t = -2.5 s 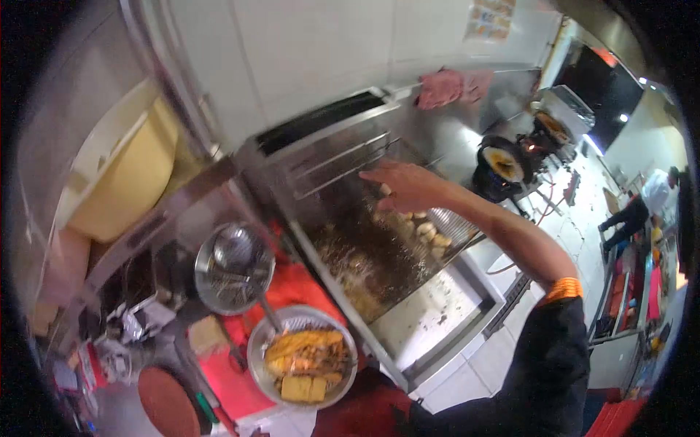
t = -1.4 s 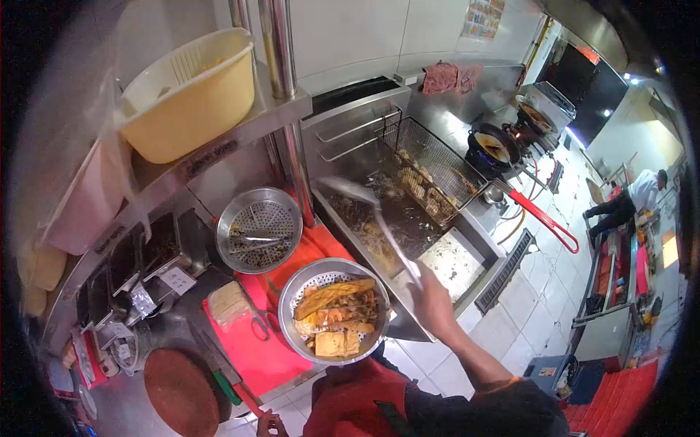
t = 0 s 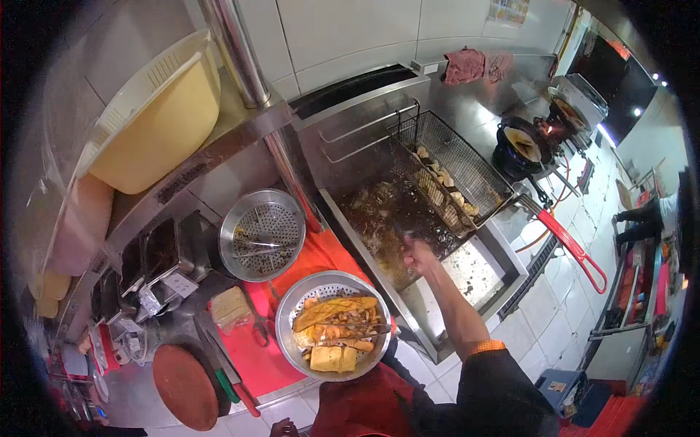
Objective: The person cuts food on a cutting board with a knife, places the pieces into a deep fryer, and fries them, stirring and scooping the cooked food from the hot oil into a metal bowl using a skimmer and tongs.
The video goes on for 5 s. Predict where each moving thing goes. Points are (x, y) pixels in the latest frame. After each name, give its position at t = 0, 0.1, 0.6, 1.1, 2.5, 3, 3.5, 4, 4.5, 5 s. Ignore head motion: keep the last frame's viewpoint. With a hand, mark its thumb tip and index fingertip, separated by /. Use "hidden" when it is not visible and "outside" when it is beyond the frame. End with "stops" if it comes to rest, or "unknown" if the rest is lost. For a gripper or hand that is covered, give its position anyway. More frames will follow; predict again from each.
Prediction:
long-handled metal skimmer: (388, 219) (379, 221) (366, 218) (397, 217) (433, 231) (425, 241) (420, 263) (418, 250) (414, 245) (422, 224)
left hand: (292, 429)/(291, 431) (293, 429)/(292, 431) (293, 430)/(296, 431) (295, 423)/(297, 423) (290, 416)/(289, 416) (300, 424)/(302, 426) (297, 421)/(299, 422) (300, 420)/(303, 422) (297, 420)/(298, 420) (299, 420)/(297, 416)
right hand: (405, 237)/(405, 240) (400, 239)/(400, 241) (397, 248)/(396, 252) (426, 254)/(426, 258) (461, 280)/(464, 271) (456, 263)/(456, 267) (454, 268)/(459, 282) (459, 275)/(458, 282) (450, 282)/(447, 289) (448, 270)/(450, 262)

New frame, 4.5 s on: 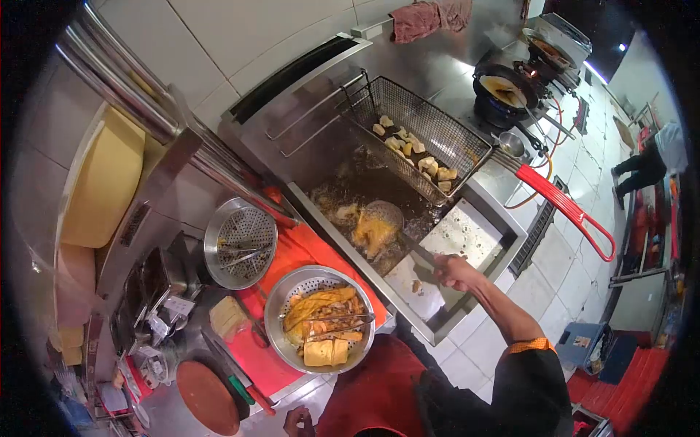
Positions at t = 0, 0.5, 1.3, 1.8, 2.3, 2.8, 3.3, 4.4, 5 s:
long-handled metal skimmer: (389, 224) (397, 199) (384, 246) (385, 224) (384, 224) (393, 229) (394, 230) (404, 218) (403, 219)
metal tongs: (244, 255) (244, 255) (244, 255) (244, 255) (244, 255) (244, 249) (242, 261) (364, 230) (363, 227)
golden fried chicken piece: (373, 232) (370, 224) (366, 230) (372, 228) (372, 231) (377, 239) (378, 240) (390, 232) (389, 233)
left hand: (303, 415)/(304, 416) (306, 414)/(304, 411) (308, 415)/(307, 415) (305, 411)/(304, 408) (299, 404)/(296, 401) (250, 261)/(251, 245) (255, 254)/(250, 242) (365, 233)/(366, 226) (365, 228)/(364, 222)
right hand: (434, 258)/(433, 265) (432, 244)/(434, 234) (415, 258)/(411, 264) (433, 260)/(427, 268) (434, 270)/(432, 282) (445, 283)/(444, 299) (443, 285)/(436, 293) (449, 281)/(440, 288) (447, 280)/(439, 289)

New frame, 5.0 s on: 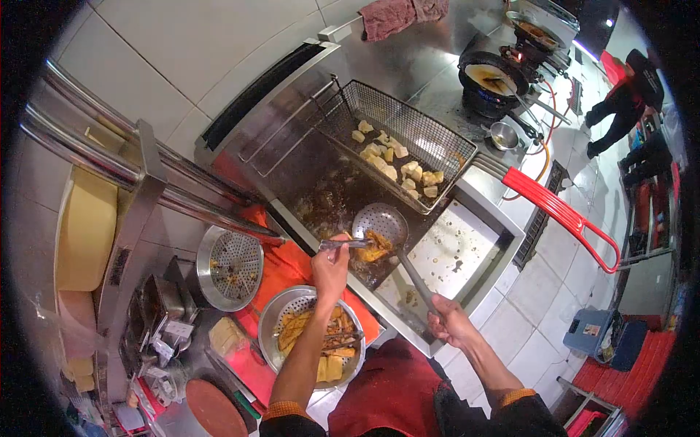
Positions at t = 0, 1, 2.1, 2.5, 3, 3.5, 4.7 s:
long-handled metal skimmer: (386, 233) (401, 236) (321, 305) (322, 331) (376, 248) (364, 242) (390, 191)
metal tongs: (346, 244) (320, 223) (209, 371) (215, 394) (237, 385) (245, 376) (251, 395)
golden fried chicken piece: (374, 247) (387, 243) (321, 318) (298, 320) stops
left hand: (345, 246)/(344, 239) (318, 218)/(314, 213) (205, 380)/(200, 367) (213, 403)/(209, 393) (228, 397)/(224, 387) (236, 389)/(233, 380) (244, 407)/(239, 398)
right hand: (437, 294)/(429, 303) (448, 296)/(434, 298) (418, 375)/(406, 371) (381, 384)/(374, 365) (423, 283)/(426, 268) (422, 279)/(418, 282) (391, 206)/(394, 207)

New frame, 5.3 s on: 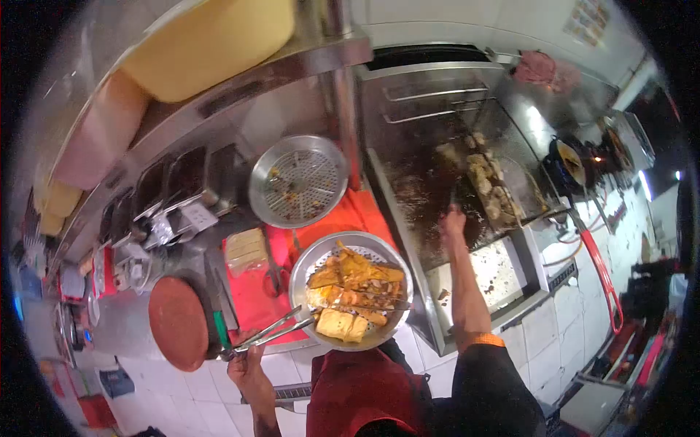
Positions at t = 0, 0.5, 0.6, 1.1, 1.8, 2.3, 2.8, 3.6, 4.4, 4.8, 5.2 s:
long-handled metal skimmer: (455, 186) (450, 193) (466, 200) (506, 229) (459, 256) (465, 235) (463, 212) (453, 203) (448, 227) (435, 212) (449, 182)
metal tongs: (266, 334) (287, 323) (287, 323) (291, 323) (303, 313) (308, 310) (298, 312) (300, 315) (300, 317) (301, 316) (288, 317)
left hand: (253, 347)/(246, 334) (268, 335)/(262, 321) (268, 336)/(262, 322) (271, 334)/(267, 321) (284, 324)/(277, 309) (289, 321)/(281, 304) (279, 326)/(269, 312) (280, 328)/(272, 319) (281, 330)/(274, 316) (280, 329)/(272, 314) (270, 344)/(261, 333)
right hand: (452, 202)/(446, 209) (464, 251)/(474, 231) (479, 258)/(488, 236) (522, 264)/(522, 256) (491, 276)/(492, 287) (480, 287)/(476, 288) (466, 245)/(462, 240) (471, 260)/(469, 269) (474, 281)/(465, 284) (458, 262)/(454, 261) (454, 226)/(456, 215)

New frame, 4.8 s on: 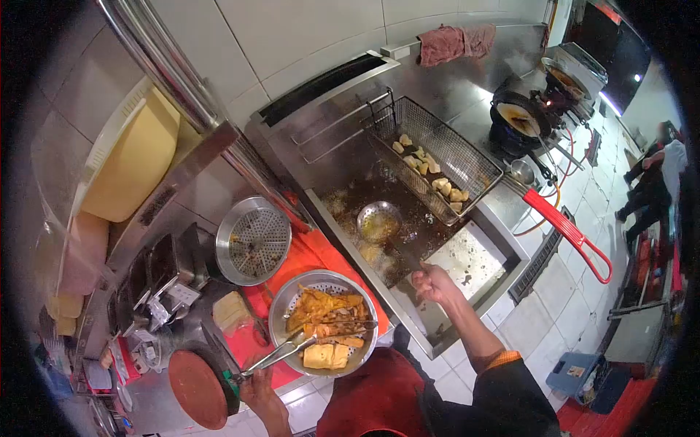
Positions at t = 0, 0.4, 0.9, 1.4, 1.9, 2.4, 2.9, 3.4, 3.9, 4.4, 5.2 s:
long-handled metal skimmer: (382, 227) (387, 194) (378, 211) (357, 207) (389, 211) (381, 202) (358, 212) (387, 228) (397, 234) (394, 252) (360, 304)
metal tongs: (273, 356) (269, 359) (270, 360) (273, 361) (280, 356) (274, 356) (273, 360) (275, 358) (267, 352) (268, 353) (245, 360)
small fried food scraps: hidden hidden hidden hidden hidden hidden (349, 207) (380, 229) (399, 237) (386, 259) (362, 308)
left hand: (257, 370)/(251, 360) (260, 385)/(250, 377) (254, 376)/(246, 367) (256, 378)/(247, 369) (262, 369)/(256, 360) (259, 372)/(250, 362) (256, 374)/(249, 366) (255, 370)/(249, 360) (251, 369)/(246, 358) (251, 366)/(245, 355) (235, 372)/(229, 362)
right hand: (420, 266)/(415, 267) (406, 233)/(405, 223) (396, 237)/(391, 230) (396, 237)/(395, 241) (430, 248)/(425, 250) (407, 248)/(401, 243) (394, 246)/(393, 252) (423, 275)/(423, 285) (433, 290)/(427, 299) (435, 305)/(428, 315) (448, 364)/(430, 368)

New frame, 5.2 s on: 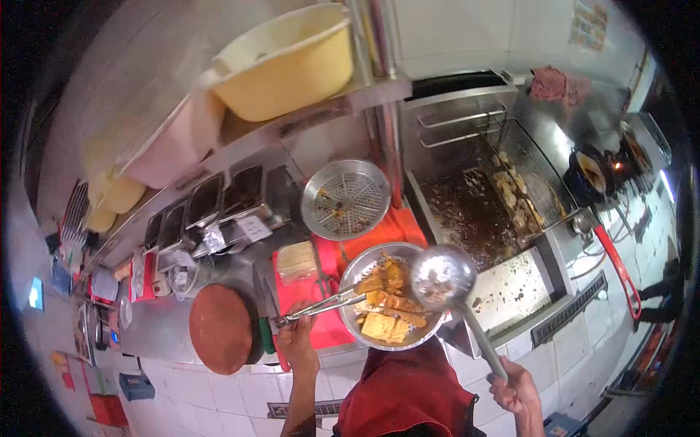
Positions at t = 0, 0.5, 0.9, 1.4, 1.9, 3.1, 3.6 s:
long-handled metal skimmer: (446, 282) (329, 210) (354, 199) (491, 228) (501, 216) (484, 250) (497, 241)
metal tongs: (319, 307) (276, 340) (288, 329) (317, 319) (316, 334) (335, 320) (337, 314)
small fried food scraps: (435, 291) (339, 223) stops
left hand: (305, 317)/(300, 305) (266, 351)/(261, 341) (272, 341)/(271, 331) (299, 330)/(295, 319) (298, 346)/(293, 335) (314, 330)/(311, 318) (314, 325)/(311, 314)
right hand: (505, 355)/(489, 356) (387, 262)/(388, 247) (421, 270)/(419, 257) (524, 277)/(523, 256) (518, 261)/(519, 237) (532, 283)/(534, 293) (521, 292)/(520, 299)

